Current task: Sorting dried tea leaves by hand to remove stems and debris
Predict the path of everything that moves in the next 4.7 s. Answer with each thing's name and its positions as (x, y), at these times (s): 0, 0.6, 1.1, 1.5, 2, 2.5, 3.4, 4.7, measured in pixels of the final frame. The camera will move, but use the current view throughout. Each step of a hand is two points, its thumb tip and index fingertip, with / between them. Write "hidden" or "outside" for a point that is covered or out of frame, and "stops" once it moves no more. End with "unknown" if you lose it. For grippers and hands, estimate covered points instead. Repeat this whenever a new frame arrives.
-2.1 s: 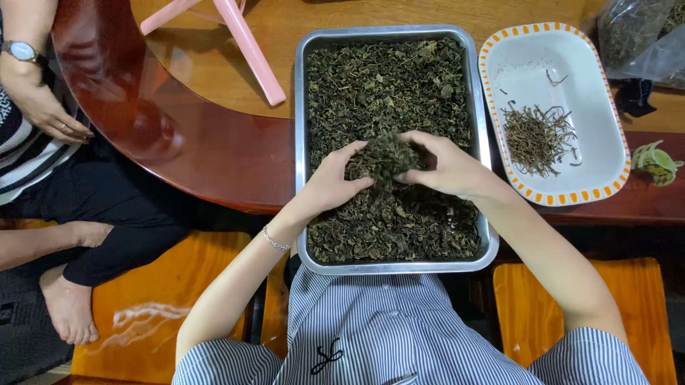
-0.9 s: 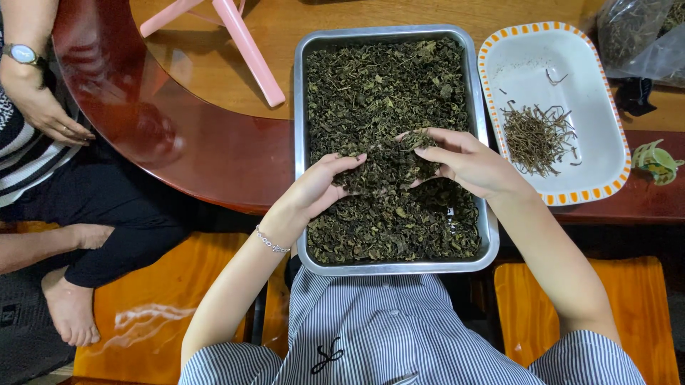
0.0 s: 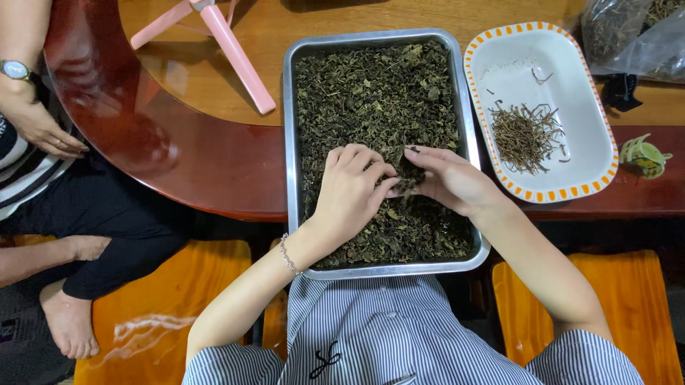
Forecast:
handful of dried tea leaves: hidden hidden hidden hidden (379, 184) (378, 165) (380, 168) (355, 173)
left hand: (394, 179)/(389, 176) (382, 171)/(381, 170) (391, 175)/(383, 167) (369, 169)/(366, 164) (377, 222)/(369, 148) (378, 187)/(377, 141) (366, 130)/(348, 145) (337, 125)/(373, 152)
right hand: (408, 154)/(394, 155) (400, 174)/(386, 161) (412, 168)/(413, 174) (533, 129)/(562, 156) (387, 216)/(392, 157) (377, 166)/(389, 150) (397, 149)/(387, 147) (369, 160)/(365, 158)

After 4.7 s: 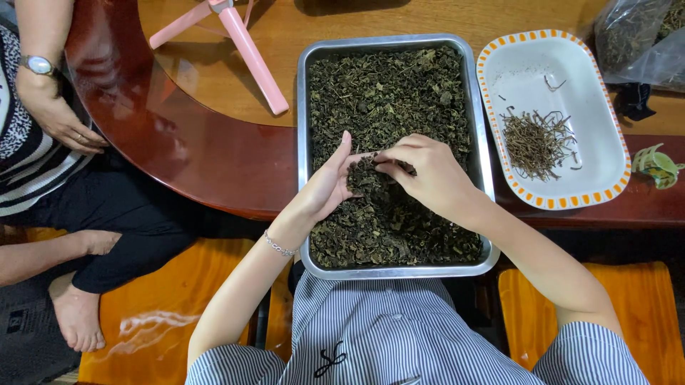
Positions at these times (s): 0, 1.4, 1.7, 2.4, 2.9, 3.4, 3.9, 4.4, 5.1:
handful of dried tea leaves: (367, 176) (372, 167) (373, 168) (378, 171) (378, 165) (371, 175) hidden hidden hidden
handful of dried tea leaves: hidden hidden hidden hidden hidden hidden hidden (391, 185) (394, 170)
left hand: (352, 128)/(385, 156) (388, 167)/(388, 156) (388, 173)/(389, 156) (380, 160)/(390, 153) (384, 174)/(392, 147) (373, 156)/(391, 152) (394, 207)/(397, 149) (385, 220)/(382, 158) (401, 182)/(397, 142)
right hand: (381, 164)/(377, 161) (401, 174)/(402, 164) (402, 172)/(400, 162) (424, 159)/(420, 152) (545, 124)/(546, 121) (395, 181)/(386, 171) (430, 195)/(432, 167) (396, 200)/(403, 152) (390, 140)/(410, 144)

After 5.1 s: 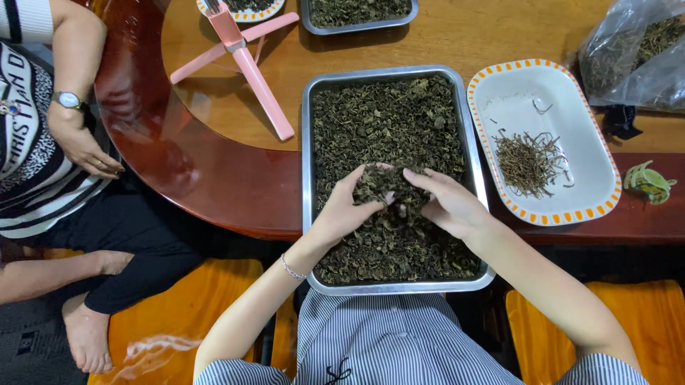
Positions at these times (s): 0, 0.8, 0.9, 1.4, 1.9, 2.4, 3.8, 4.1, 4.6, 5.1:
handful of dried tea leaves: (389, 188) (392, 187) (391, 188) (390, 186) (366, 189) (367, 194) (382, 184) (369, 194) stops
left hand: (396, 200)/(392, 163) (379, 168)/(385, 172) (377, 170)/(386, 172) (374, 174)/(384, 173) (368, 164)/(382, 170) (370, 171)/(384, 175) (377, 164)/(404, 166) (370, 167)/(391, 174) (366, 161)/(395, 173) (367, 159)/(394, 172)
right hand: (382, 161)/(404, 164) (420, 162)/(414, 169) (418, 160)/(409, 168) (422, 154)/(413, 162) (391, 199)/(387, 192) (377, 202)/(386, 196) (528, 137)/(517, 127) (388, 200)/(387, 193) (379, 199)/(382, 199) (387, 186)/(389, 186)

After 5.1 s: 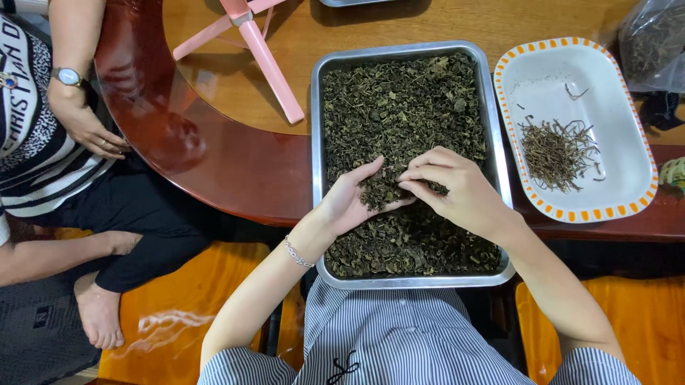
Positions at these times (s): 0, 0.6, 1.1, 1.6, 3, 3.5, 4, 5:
left hand: (383, 152)/(411, 165) (388, 151)/(407, 166) (383, 152)/(403, 165) (391, 183)/(405, 180) (406, 193)/(409, 177) (402, 197)/(403, 184) (412, 192)/(398, 176) (385, 166)/(411, 166)
right hand: (405, 182)/(406, 182) (400, 191)/(406, 190) (401, 194)/(406, 193) (421, 187)/(425, 182) (409, 182)/(408, 182) (406, 181)/(409, 182) (407, 182)/(409, 181) (424, 176)/(428, 171)

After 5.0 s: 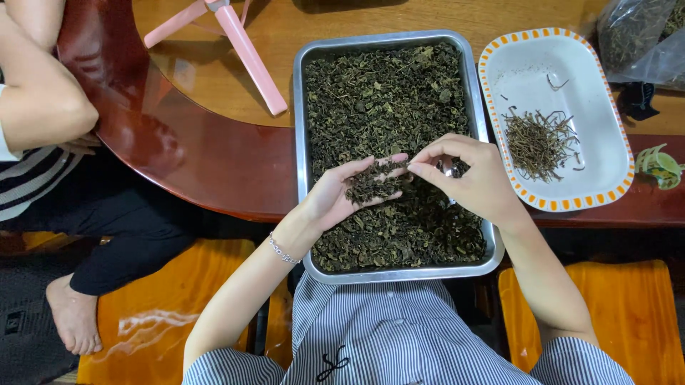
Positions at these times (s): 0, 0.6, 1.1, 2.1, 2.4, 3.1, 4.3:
left hand: (372, 158)/(399, 159) (361, 143)/(402, 159) (361, 141)/(403, 160) (362, 143)/(403, 164) (362, 142)/(402, 163) (397, 187)/(407, 166) (361, 146)/(404, 163)
right hand: (413, 169)/(416, 163) (400, 183)/(402, 176) (400, 183)/(402, 179) (406, 184)/(409, 180) (405, 184)/(407, 181) (410, 169)/(415, 170) (379, 206)/(374, 192)

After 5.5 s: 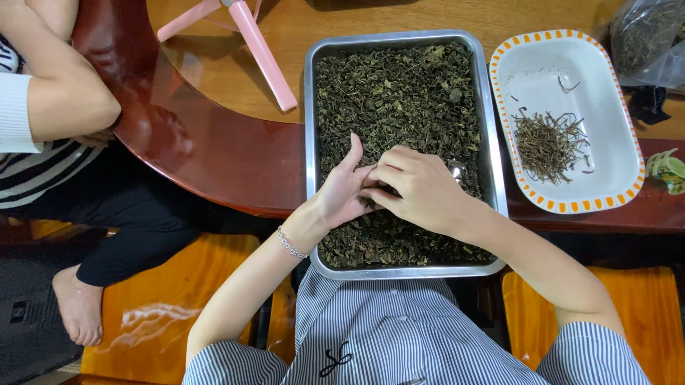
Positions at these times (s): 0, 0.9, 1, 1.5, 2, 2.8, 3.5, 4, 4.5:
handful of dried tea leaves: (371, 196) (391, 184) (392, 184) hidden hidden hidden hidden hidden hidden
handful of dried tea leaves: hidden hidden hidden hidden (407, 198) (413, 164) (391, 177) (387, 180) (380, 181)
left hand: (352, 141)/(405, 168) (376, 161)/(419, 151) (377, 163)/(421, 148) (410, 184)/(420, 136) (396, 241)/(393, 168) (402, 167)/(397, 148) (388, 151)/(395, 156) (390, 157)/(398, 159) (392, 167)/(399, 162)
right hand: (367, 189)/(372, 181) (520, 140)/(523, 133) (552, 130)/(559, 124) (472, 191)/(464, 182) (426, 223)/(429, 167) (436, 147)/(420, 144) (430, 175)/(434, 161) (423, 193)/(429, 188) (402, 181)/(401, 176)

